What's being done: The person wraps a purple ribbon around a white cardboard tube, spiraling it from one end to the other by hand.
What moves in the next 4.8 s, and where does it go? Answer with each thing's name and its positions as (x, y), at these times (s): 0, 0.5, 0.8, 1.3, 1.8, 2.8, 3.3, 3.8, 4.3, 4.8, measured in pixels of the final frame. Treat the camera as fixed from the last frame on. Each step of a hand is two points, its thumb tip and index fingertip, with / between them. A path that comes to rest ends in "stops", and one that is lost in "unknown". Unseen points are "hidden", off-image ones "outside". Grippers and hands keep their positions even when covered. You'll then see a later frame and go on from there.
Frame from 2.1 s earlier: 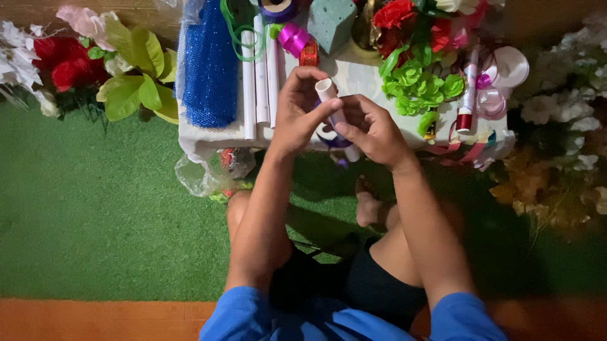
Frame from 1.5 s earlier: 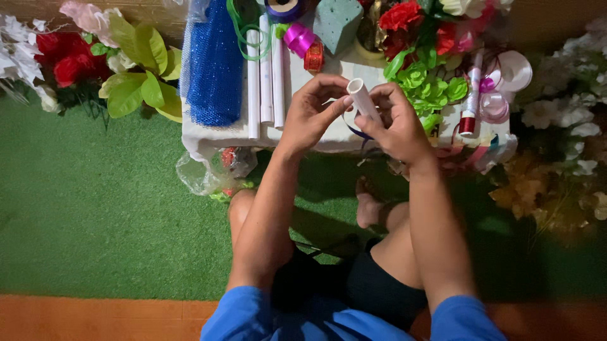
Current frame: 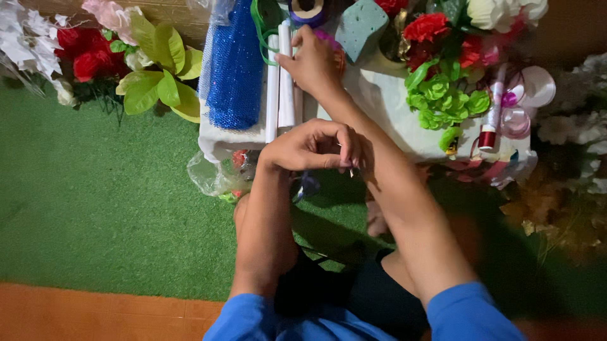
white cardboard tube: (285, 71) (280, 71) (317, 56) stops
white cardboard tube: (298, 102) (298, 102) (298, 102) (297, 69) (339, 79) (393, 109) (397, 110) (398, 112) (400, 119) (402, 118)
purple ribbon: (307, 184) (306, 177) (309, 180) (313, 177) (305, 119) (336, 126) (340, 128) (341, 130) (344, 135) (342, 136)
left hand: (347, 165)/(345, 164) (339, 162)/(339, 161) (343, 164)/(343, 161) (349, 163)/(347, 157) (303, 71)/(296, 69) (338, 81)/(335, 65) (342, 90)/(342, 68) (343, 92)/(346, 72) (344, 99)/(344, 79) (344, 97)/(343, 77)
right hand: (277, 56)/(296, 47) (285, 58)/(290, 53) (288, 85)/(291, 80) (293, 99)/(306, 82) (344, 92)/(338, 77) (380, 124)/(382, 103) (383, 125)/(386, 103) (383, 123)/(385, 104) (380, 131)/(383, 111) (382, 131)/(383, 109)

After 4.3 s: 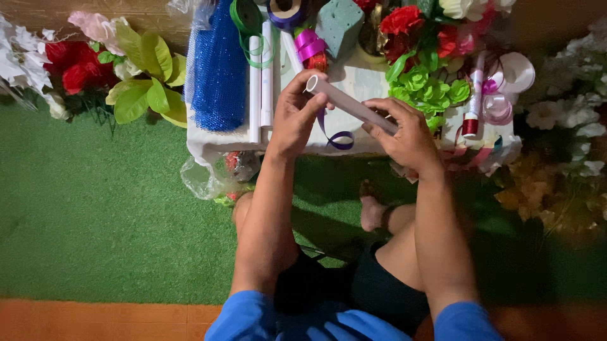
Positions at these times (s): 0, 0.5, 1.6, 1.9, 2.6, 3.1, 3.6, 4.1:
white cardboard tube: (353, 106) (355, 106) (353, 109) (344, 112) (342, 120) (338, 122) (337, 138) (325, 147)
purple ribbon: (328, 131) (327, 132) (343, 130) (351, 128) (358, 114) (355, 114) (357, 116) (334, 106)
left hand: (326, 96)/(325, 76) (326, 94)/(323, 74) (324, 101)/(325, 80) (325, 108)/(320, 89) (322, 97)/(320, 72) (321, 98)/(317, 78) (328, 100)/(323, 83) (298, 95)/(305, 82)
right hand: (364, 125)/(365, 105) (366, 125)/(365, 104) (371, 130)/(360, 116) (364, 134)/(353, 123) (357, 135)/(345, 130) (352, 134)/(340, 132) (362, 123)/(357, 115) (362, 135)/(356, 115)

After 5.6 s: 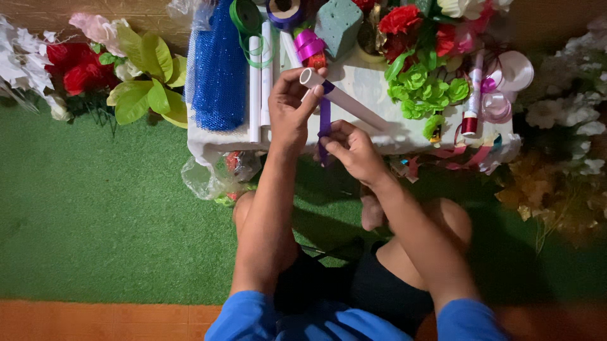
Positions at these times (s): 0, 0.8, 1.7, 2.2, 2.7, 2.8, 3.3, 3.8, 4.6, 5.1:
white cardboard tube: (345, 100) (320, 85) (320, 124) (324, 143) (321, 132) (324, 125) (327, 86) (324, 84) (333, 103) (329, 107)
purple ribbon: (324, 118) (332, 128) (351, 124) (340, 133) (306, 109) (305, 103) (327, 111) (346, 111) (356, 106) (348, 108)
left hand: (324, 88)/(312, 71) (299, 78)/(286, 68) (305, 91)/(298, 75) (299, 93)/(308, 79) (281, 81)/(296, 67) (281, 77)/(293, 64) (272, 75)/(264, 74) (274, 74)/(265, 70) (295, 78)/(284, 70) (281, 78)/(277, 66)
right hand: (320, 143)/(320, 137) (331, 141)/(335, 130) (369, 121)/(371, 119) (357, 132)/(357, 126) (337, 133)/(336, 130) (328, 149)/(331, 130) (331, 138)/(316, 139) (361, 128)/(341, 128) (440, 106)/(400, 82) (389, 118)/(375, 86)

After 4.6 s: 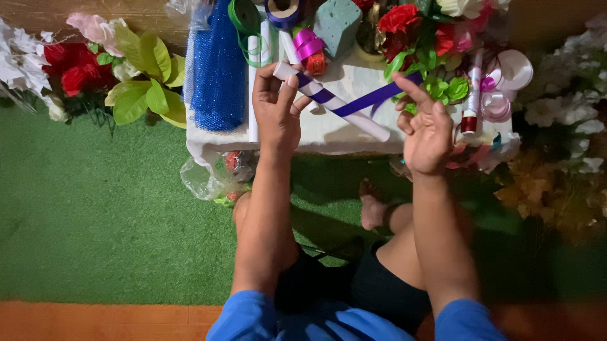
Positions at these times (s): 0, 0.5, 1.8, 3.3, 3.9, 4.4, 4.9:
white cardboard tube: (332, 102) (328, 107) (298, 79) (312, 97) (302, 85) (307, 82) (314, 82)
purple ribbon: (356, 105) (347, 108) (332, 104) (320, 100) (333, 94) (340, 90) (348, 89)
left hand: (294, 78)/(282, 70) (280, 78)/(276, 65) (247, 72)/(239, 72) (261, 73)/(255, 70) (247, 70)/(242, 75) (252, 67)/(249, 70) (258, 67)/(253, 71)
right hand: (440, 106)/(400, 82) (388, 117)/(374, 85) (343, 132)/(344, 121) (365, 111)/(362, 100) (355, 121)/(365, 119) (386, 118)/(365, 106) (379, 107)/(378, 100)

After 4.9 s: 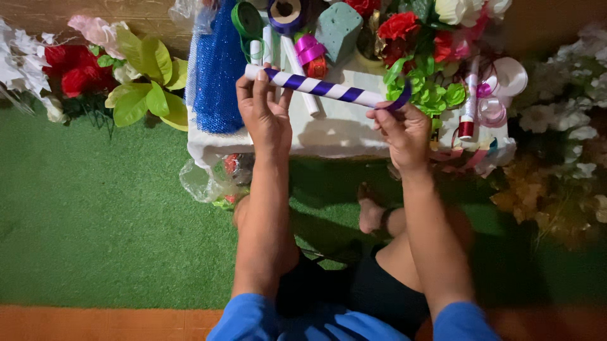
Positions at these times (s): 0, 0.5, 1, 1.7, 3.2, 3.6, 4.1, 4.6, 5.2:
white cardboard tube: (316, 87) (327, 90) (333, 91) (341, 96) (335, 114) (344, 118) (359, 108) (346, 113) (346, 121)
purple ribbon: (349, 95) (359, 98) (345, 93) (352, 96) (357, 85) (368, 87) (386, 71) (387, 75) (390, 81)
left hand: (261, 72)/(256, 75) (272, 74)/(265, 74) (279, 82)/(271, 73) (280, 92)/(280, 74) (346, 115)/(344, 104) (357, 126)/(354, 108) (366, 113)/(371, 93) (359, 110)/(380, 96) (360, 115)/(387, 102)
right hand: (378, 112)/(378, 106) (393, 104)/(391, 98) (402, 103)/(404, 90) (409, 107)/(410, 95) (355, 101)/(354, 95) (367, 104)/(367, 94) (378, 89)/(382, 70) (378, 89)/(385, 69) (379, 87)/(387, 74)

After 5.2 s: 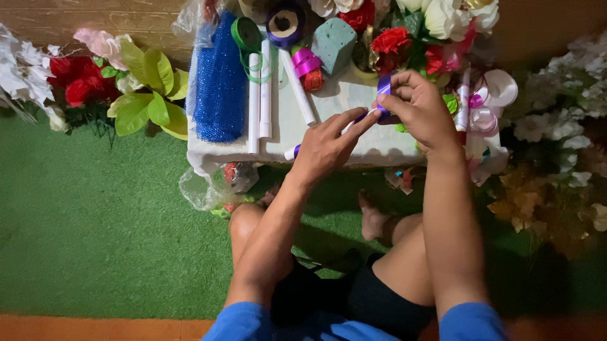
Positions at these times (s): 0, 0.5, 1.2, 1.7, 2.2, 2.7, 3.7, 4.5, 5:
white cardboard tube: (341, 131) (340, 133) (345, 126) (319, 100) (326, 127) (332, 132) (291, 113) (316, 99) (346, 74)
purple ribbon: (383, 93) (379, 95) (371, 102) (331, 83) (343, 89) (346, 92) (286, 98) (318, 103) (352, 116)
left hand: (354, 125)/(379, 113) (355, 129)/(379, 116) (353, 126)/(363, 107) (327, 106)/(319, 74) (341, 115)/(335, 82) (342, 116)/(338, 84) (283, 92)/(264, 69) (288, 93)/(262, 66) (283, 92)/(279, 82)
right hand: (373, 98)/(381, 86) (374, 102)/(379, 99) (391, 77)/(386, 89) (372, 124)/(363, 95) (364, 92)/(385, 68) (363, 95)/(372, 75) (323, 146)/(309, 137) (334, 157)/(328, 135) (361, 140)/(360, 117)

